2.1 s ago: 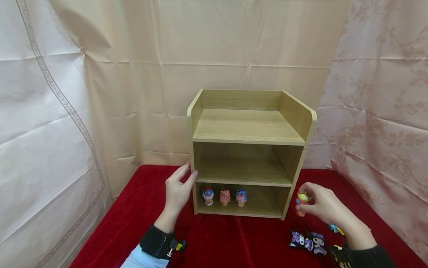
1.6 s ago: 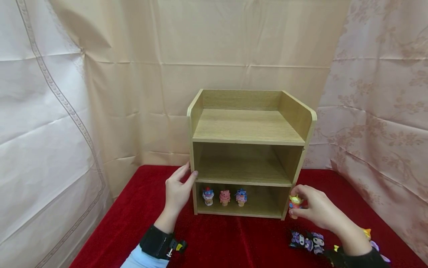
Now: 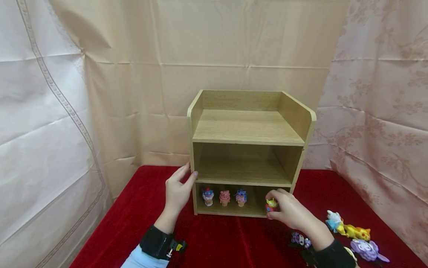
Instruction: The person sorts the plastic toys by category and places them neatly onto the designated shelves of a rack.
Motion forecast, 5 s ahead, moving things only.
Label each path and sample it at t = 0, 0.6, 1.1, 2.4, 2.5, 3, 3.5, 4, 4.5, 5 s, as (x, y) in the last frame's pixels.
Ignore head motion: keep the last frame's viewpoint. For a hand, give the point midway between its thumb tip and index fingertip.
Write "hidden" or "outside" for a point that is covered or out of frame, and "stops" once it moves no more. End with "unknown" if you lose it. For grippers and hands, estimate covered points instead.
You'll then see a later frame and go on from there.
green alien figurine in red outfit: (271, 206) (266, 202) (263, 200) stops
right hand: (267, 208) (263, 205) (260, 202) (257, 199) (256, 199) (257, 199) (257, 199) (258, 198) (261, 193) (264, 200)

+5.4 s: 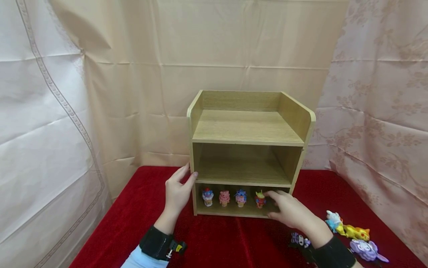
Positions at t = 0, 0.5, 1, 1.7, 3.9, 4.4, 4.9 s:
right hand: (266, 206) (269, 210) (277, 209) (285, 213) (294, 243) stops

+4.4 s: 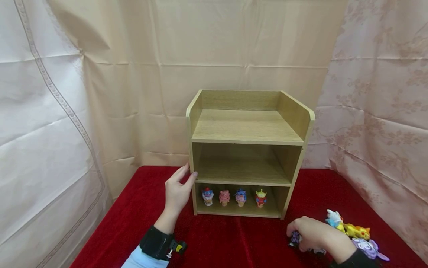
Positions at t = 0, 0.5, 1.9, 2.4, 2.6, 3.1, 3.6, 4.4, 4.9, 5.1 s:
black-eared figurine with striped purple bow: (295, 238) (296, 239) (274, 221) (265, 207) (263, 201) (259, 189) (258, 180) (242, 168) (230, 165) (227, 164)
right hand: (295, 243) (297, 242) (270, 222) (262, 208) (259, 202) (256, 189) (255, 181) (240, 168) (229, 164) (225, 162)

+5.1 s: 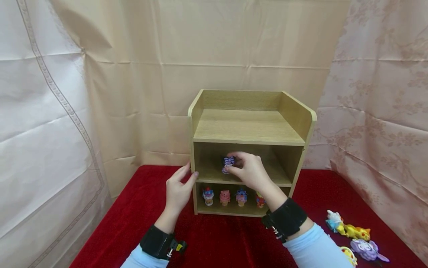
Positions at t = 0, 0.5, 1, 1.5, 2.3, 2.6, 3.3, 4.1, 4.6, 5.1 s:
black-eared figurine with striped purple bow: (228, 164) (218, 163) (212, 162) stops
right hand: (226, 162) (216, 161) (211, 161) (210, 161) (209, 162) (209, 161) (219, 158) (236, 170) (251, 181) (266, 191)

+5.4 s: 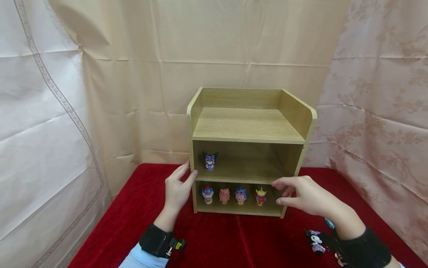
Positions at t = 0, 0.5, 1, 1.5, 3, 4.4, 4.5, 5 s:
black-eared figurine in purple dress: (316, 241) (316, 241) (316, 241) (316, 241) (316, 242) (295, 227) (292, 225) (272, 208)
right hand: (274, 194) (287, 198) (295, 203) (301, 211) (307, 233) (286, 223) (283, 221) (264, 203)

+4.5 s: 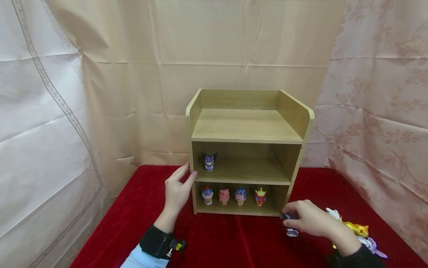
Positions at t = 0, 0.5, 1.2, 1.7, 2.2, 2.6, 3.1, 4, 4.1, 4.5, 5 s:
black-eared figurine in purple dress: (290, 224) (270, 207) (254, 165) (245, 159) (235, 159) (231, 161) (230, 162) stops
right hand: (282, 221) (263, 203) (250, 163) (242, 156) (232, 156) (227, 159) (226, 162) (224, 161) (224, 161) (226, 159) (231, 159)

